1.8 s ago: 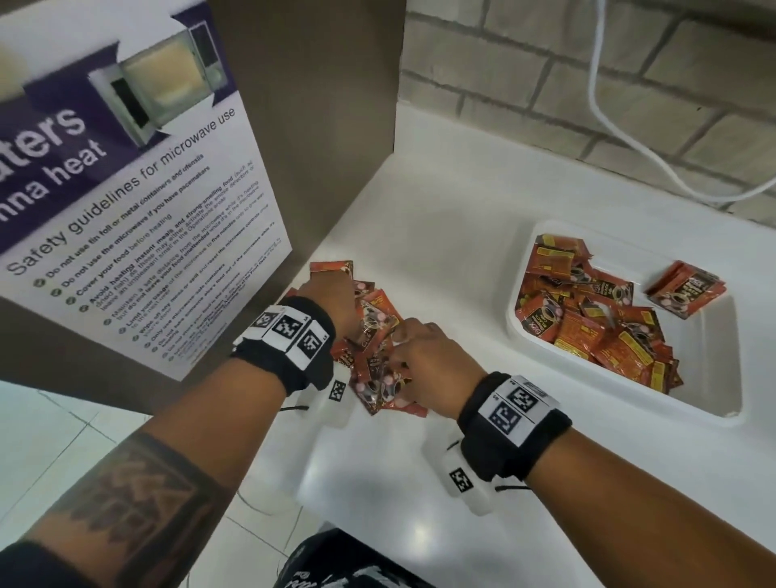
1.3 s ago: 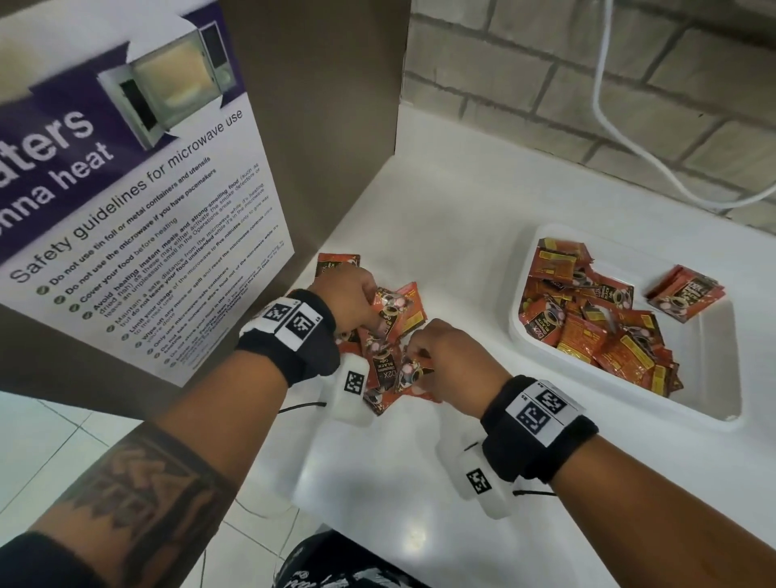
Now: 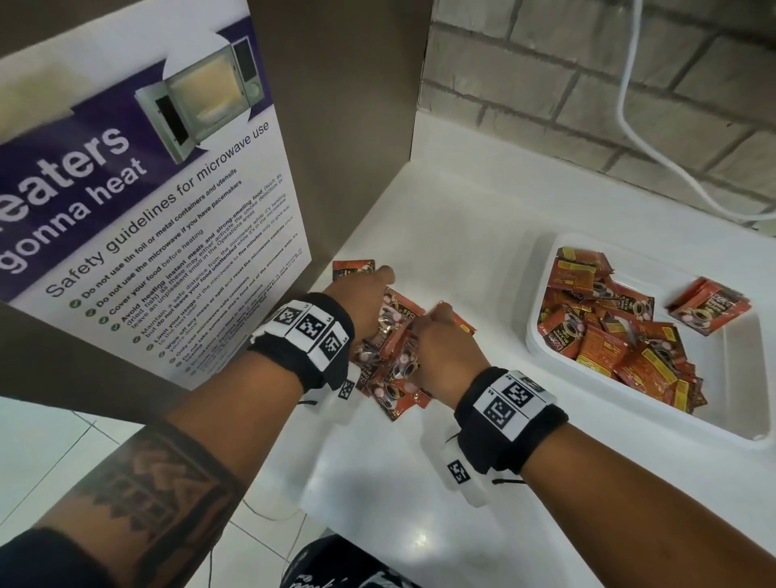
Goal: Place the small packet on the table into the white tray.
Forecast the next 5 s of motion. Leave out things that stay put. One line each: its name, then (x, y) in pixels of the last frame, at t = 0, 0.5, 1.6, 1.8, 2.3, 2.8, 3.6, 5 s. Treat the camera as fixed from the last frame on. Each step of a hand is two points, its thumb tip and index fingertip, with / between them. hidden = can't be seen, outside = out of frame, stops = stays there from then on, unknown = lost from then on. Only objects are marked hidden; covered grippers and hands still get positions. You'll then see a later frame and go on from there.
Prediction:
bunch of orange coffee packets: (390, 313) (397, 315) (404, 291) (465, 278) (572, 310) (578, 314) hidden hidden
bunch of orange coffee packets: (410, 354) (416, 353) (459, 321) (567, 299) (619, 337) (618, 328) hidden hidden
small bunch of orange coffee packets: hidden hidden hidden hidden (369, 275) (369, 275) (371, 278) (350, 315)
small bunch of orange coffee packets: hidden hidden hidden hidden (384, 315) (384, 315) (377, 314) (389, 339)
left hand: (367, 331)/(388, 284) (383, 333)/(395, 293) (393, 299)/(400, 274) (460, 285)/(461, 255) (575, 323)/(565, 283) (583, 347)/(576, 284) (352, 272)/(353, 259) (331, 325)/(334, 291)
right hand: (407, 391)/(415, 340) (412, 392)/(420, 332) (460, 329)/(465, 303) (554, 308)/(568, 287) (601, 354)/(610, 331) (615, 334)/(632, 315) (379, 320)/(398, 291) (389, 342)/(397, 326)

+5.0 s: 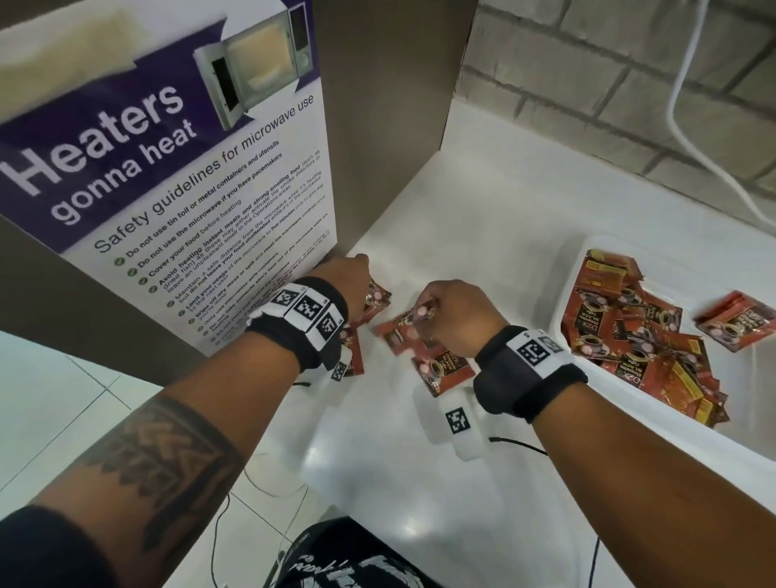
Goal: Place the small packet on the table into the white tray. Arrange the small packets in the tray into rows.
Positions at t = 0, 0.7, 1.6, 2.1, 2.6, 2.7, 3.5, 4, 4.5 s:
white plastic tray: (679, 349) (679, 349) (679, 349) (679, 349) (679, 349) (683, 343) (600, 327) (552, 314) (559, 318)
small bunch of orange coffee packets: (371, 301) (373, 280) (403, 323) (606, 296) (608, 309) hidden hidden hidden hidden
small bunch of orange coffee packets: (409, 327) (439, 374) (485, 355) (676, 333) (649, 339) hidden hidden hidden hidden
left hand: (351, 309)/(356, 275) (347, 280)/(353, 251) (394, 336)/(389, 311) (612, 313)/(605, 308) (622, 320)/(587, 257) (624, 323)/(584, 259) (567, 285)/(534, 249) (510, 272)/(488, 235) (513, 272)/(486, 236)
right hand: (409, 330)/(418, 315) (440, 384)/(434, 347) (481, 366)/(496, 344) (658, 331)/(690, 331) (685, 339)/(690, 328) (722, 349)/(729, 337) (728, 388)/(723, 368) (668, 377)/(672, 357) (680, 373)/(703, 353)

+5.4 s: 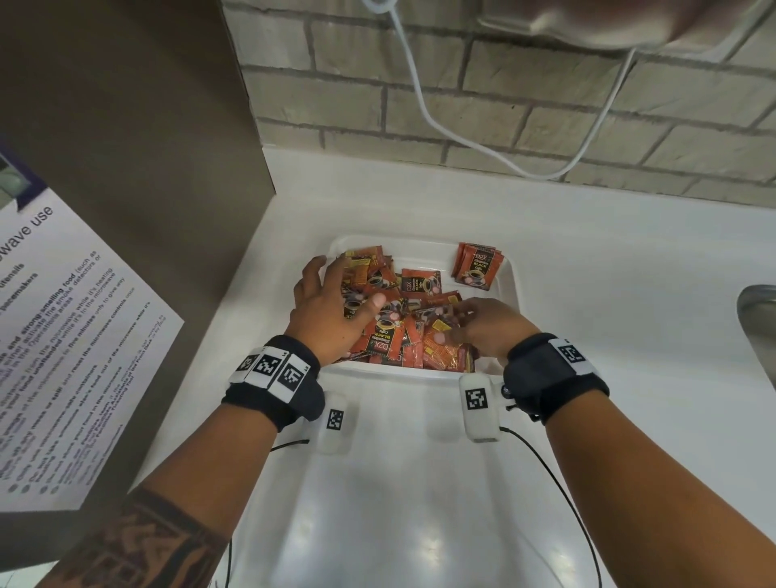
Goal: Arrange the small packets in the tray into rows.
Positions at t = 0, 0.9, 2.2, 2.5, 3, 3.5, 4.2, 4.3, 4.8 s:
stack of orange coffee packets: (443, 336) (467, 315) (450, 295) (450, 294) (437, 293) (442, 291) (441, 289) (429, 287) (438, 283)
left hand: (379, 295)/(344, 256) (389, 288)/(380, 277) (444, 287)/(452, 265) (446, 296)/(452, 264) (440, 287)/(437, 268) (442, 282)/(441, 258) (455, 277)/(441, 257) (443, 276)/(432, 258) (446, 282)/(433, 256)
right hand: (429, 341)/(443, 323) (484, 292)/(483, 297) (466, 280)/(459, 270) (464, 285)/(460, 274) (485, 289)/(474, 279) (470, 299)/(477, 260) (465, 286)/(475, 271) (479, 278)/(489, 263) (493, 277)/(479, 273)

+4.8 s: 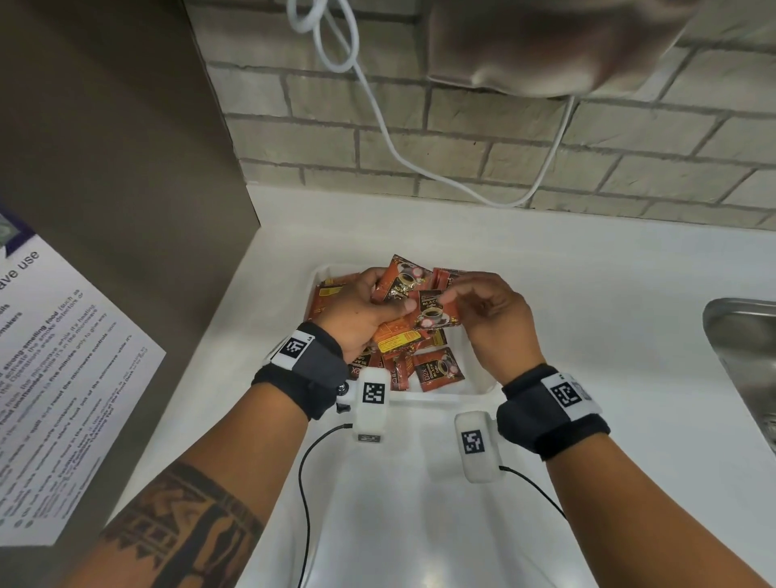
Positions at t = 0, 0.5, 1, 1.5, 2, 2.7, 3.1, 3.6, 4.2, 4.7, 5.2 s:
stack of orange coffee packets: (406, 308) (407, 306) (416, 313) (413, 311) (400, 305) (411, 298) (408, 296) (409, 291) (393, 284) (397, 285) (405, 273)
left hand: (416, 306)/(404, 282) (418, 302)/(405, 272) (431, 318)/(425, 287) (422, 311)/(425, 278) (418, 289)/(412, 256) (408, 303)/(405, 260) (406, 288)/(397, 257) (420, 291)/(394, 245) (399, 284)/(374, 240) (415, 293)/(384, 245) (426, 284)/(385, 230)
right hand: (459, 300)/(443, 298) (446, 312)/(437, 293) (437, 286)/(440, 287) (436, 348)/(435, 312) (435, 302)/(431, 306) (446, 296)/(437, 289) (450, 320)/(434, 304) (456, 310)/(438, 286) (443, 308)/(438, 305) (415, 294)/(420, 297) (421, 326)/(422, 310)

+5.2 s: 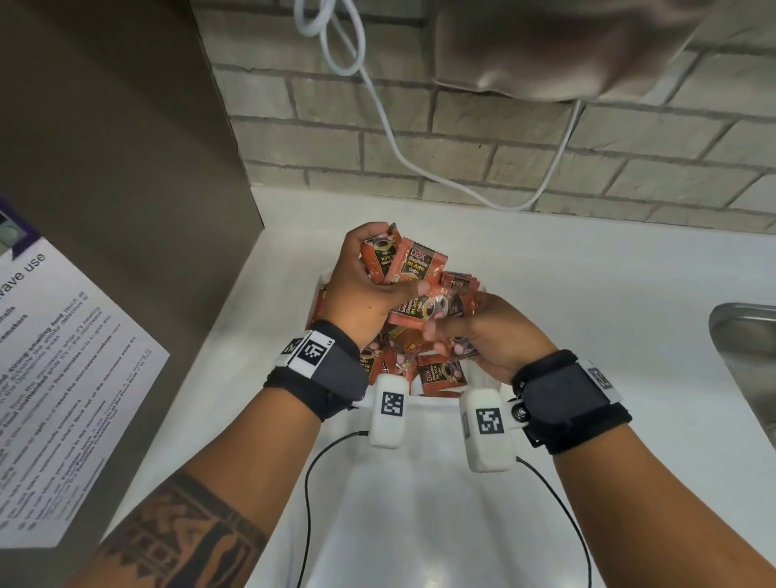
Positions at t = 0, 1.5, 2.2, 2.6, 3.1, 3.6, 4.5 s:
stack of orange coffee packets: (410, 276) (425, 286) (440, 321) (455, 341) (466, 332) (453, 284) (457, 264)
left hand: (431, 288)/(389, 234) (443, 312)/(426, 251) (432, 326)/(436, 312) (436, 315)/(443, 294) (471, 356)/(499, 290) (480, 325)/(456, 230) (482, 297)/(479, 264)
right hand: (425, 330)/(427, 314) (427, 292)/(423, 286) (453, 265)/(440, 292) (435, 310)/(419, 308) (444, 314)/(431, 300) (457, 300)/(442, 293) (472, 261)/(472, 246)

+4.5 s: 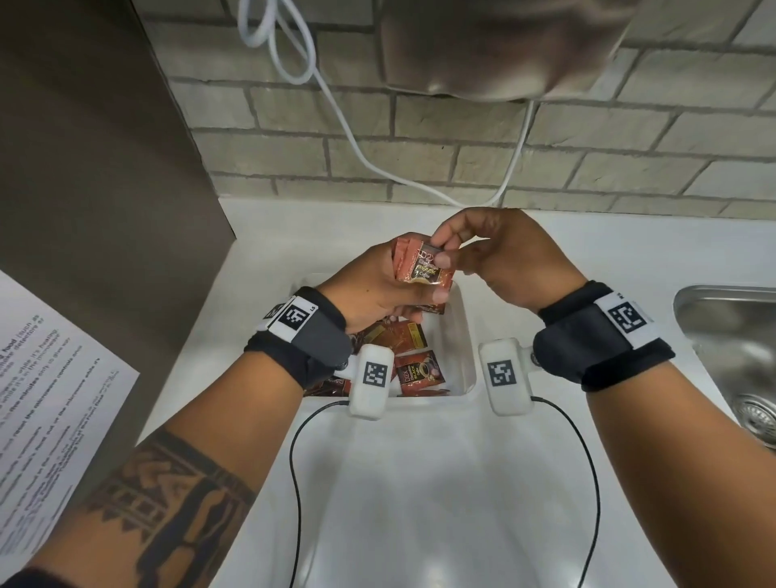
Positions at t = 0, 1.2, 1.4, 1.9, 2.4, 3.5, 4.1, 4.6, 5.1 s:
stack of orange coffee packets: (421, 264) (422, 319) (425, 316) (426, 315) (415, 287) (424, 312) (426, 310) (417, 285) (392, 294)
orange coffee packet: (424, 262) (432, 293) (431, 292) (430, 289) hidden (423, 280) (423, 280) hidden hidden
orange coffee packet: hidden hidden hidden hidden (420, 284) (430, 297) (431, 291) (426, 285) (420, 278)
left hand: (446, 295)/(443, 262) (432, 332)/(419, 329) (437, 330)/(421, 327) (444, 321)/(420, 327) (434, 303)/(435, 299) (437, 325)/(412, 337) (442, 325)/(420, 333) (434, 303)/(438, 292) (404, 315)/(386, 312)
right hand: (434, 260)/(433, 245) (442, 280)/(447, 287) (445, 282)/(442, 291) (436, 283)/(435, 276) (428, 284)/(433, 280) (439, 282)/(434, 286) (436, 287)/(435, 279) (431, 279)/(432, 274) (451, 270)/(445, 274)

